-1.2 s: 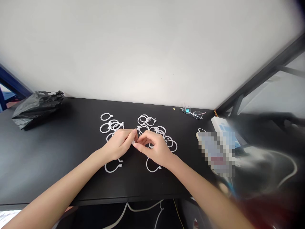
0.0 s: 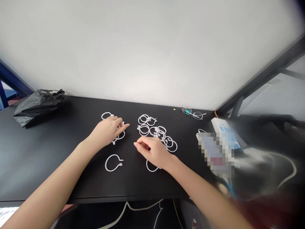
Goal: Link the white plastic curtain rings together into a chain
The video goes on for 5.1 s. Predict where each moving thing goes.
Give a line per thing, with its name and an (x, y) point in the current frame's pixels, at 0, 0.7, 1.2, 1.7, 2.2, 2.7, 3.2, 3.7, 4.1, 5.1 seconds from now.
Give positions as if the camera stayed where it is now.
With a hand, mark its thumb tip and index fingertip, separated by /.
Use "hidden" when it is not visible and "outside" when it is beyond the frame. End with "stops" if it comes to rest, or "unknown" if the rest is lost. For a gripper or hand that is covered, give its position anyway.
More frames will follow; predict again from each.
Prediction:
white plastic curtain ring: (113, 163) (113, 163) (128, 154) (129, 137) (135, 135) (133, 142) (133, 143) (132, 136) (121, 129) (126, 128)
left hand: (128, 125)/(118, 130) (114, 159)/(124, 156) (127, 149)/(125, 153) (133, 135)/(136, 135) (139, 134)/(142, 131) (133, 137)/(135, 143) (134, 138)/(132, 148) (139, 136)/(133, 136) (128, 126)/(123, 124) (132, 128)/(133, 128)
right hand: (136, 145)/(139, 150) (136, 145)/(139, 151) (136, 145)/(136, 145) (136, 145)/(135, 136) (142, 138)/(142, 137) (141, 140)/(146, 148) (141, 141)/(144, 148) (146, 138)/(145, 145) (144, 138)/(144, 144) (142, 141)/(140, 140)

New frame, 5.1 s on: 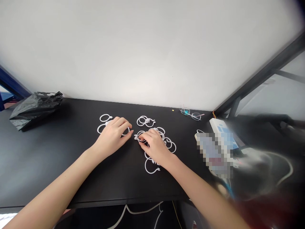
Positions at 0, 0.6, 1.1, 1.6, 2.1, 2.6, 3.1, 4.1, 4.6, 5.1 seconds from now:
white plastic curtain ring: (142, 135) (141, 136) (142, 132) (141, 132) (142, 135) (142, 135) (141, 136) (140, 138) (139, 141) (137, 143)
left hand: (131, 129)/(131, 129) (135, 135)/(135, 137) (136, 135)/(137, 134) (136, 135)/(136, 135) (136, 136)/(135, 138) (137, 138)/(135, 140) (136, 139)/(135, 141) (136, 141)/(135, 144) (135, 142)/(135, 144) (132, 142)/(134, 145)
right hand: (141, 142)/(138, 141) (140, 142)/(142, 146) (144, 135)/(144, 139) (142, 135)/(143, 140) (142, 136)/(144, 143) (142, 137)/(145, 144) (141, 138)/(145, 146) (137, 142)/(143, 150) (137, 144)/(143, 151) (134, 147)/(142, 154)

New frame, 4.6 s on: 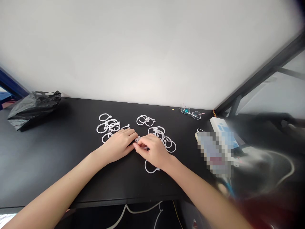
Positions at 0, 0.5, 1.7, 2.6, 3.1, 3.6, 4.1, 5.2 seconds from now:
right hand: (137, 143)/(143, 151) (134, 147)/(142, 154) (134, 149)/(140, 155) stops

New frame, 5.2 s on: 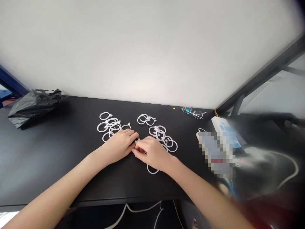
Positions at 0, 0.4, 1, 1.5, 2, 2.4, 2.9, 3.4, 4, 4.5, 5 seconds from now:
right hand: (135, 149)/(140, 155) (135, 149)/(141, 155) (135, 149)/(141, 155) (134, 151)/(141, 155) (134, 151)/(142, 154) (138, 141)/(143, 150) (139, 139)/(144, 147) (140, 138)/(145, 146) (140, 139)/(144, 147) (141, 139)/(144, 147) (139, 141)/(143, 149)

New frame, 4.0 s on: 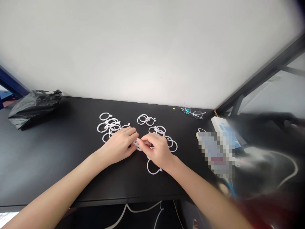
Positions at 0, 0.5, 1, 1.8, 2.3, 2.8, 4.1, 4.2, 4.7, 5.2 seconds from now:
white plastic curtain ring: (137, 144) (137, 143) (136, 145) (136, 146) (136, 145) (135, 145) (139, 137) (139, 137) (140, 135) (143, 131)
white plastic curtain ring: (140, 147) (139, 146) hidden hidden hidden hidden (140, 137) (140, 138) (138, 134) (137, 135)
left hand: (135, 140)/(133, 145) (134, 139)/(132, 145) (134, 140)/(132, 146) (131, 143)/(133, 148) (130, 143)/(132, 148) (129, 143)/(132, 147) (131, 136)/(133, 136) stops
right hand: (140, 140)/(143, 147) (140, 139)/(144, 147) (139, 142)/(143, 149) (136, 144)/(143, 152) (135, 147)/(142, 154) (135, 149)/(142, 153) (140, 139)/(144, 147) (139, 139)/(144, 147) (140, 139)/(144, 148) (141, 137)/(140, 141)

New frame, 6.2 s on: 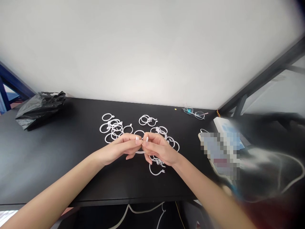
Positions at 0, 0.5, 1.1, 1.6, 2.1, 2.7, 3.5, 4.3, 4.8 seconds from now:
white plastic curtain ring: (142, 146) (141, 138) (128, 126) (117, 121) stops
white plastic curtain ring: (139, 135) (139, 135) (139, 135) (139, 135) (141, 136) (135, 136) (124, 128) (129, 133) (131, 134)
left hand: (142, 139)/(128, 149) (140, 134)/(139, 146) (132, 129)/(127, 135) (124, 128)/(120, 131) (134, 136)/(139, 135) (135, 136)/(135, 138) (126, 130)/(124, 131) (133, 136)/(129, 136) (134, 139)/(131, 138)
right hand: (142, 143)/(148, 147) (146, 133)/(144, 138) (148, 130)/(146, 133) (139, 147)/(137, 143) (141, 144)/(139, 147) (143, 138)/(141, 140) (144, 138)/(143, 139) (141, 143)/(141, 146) (140, 145)/(141, 149)

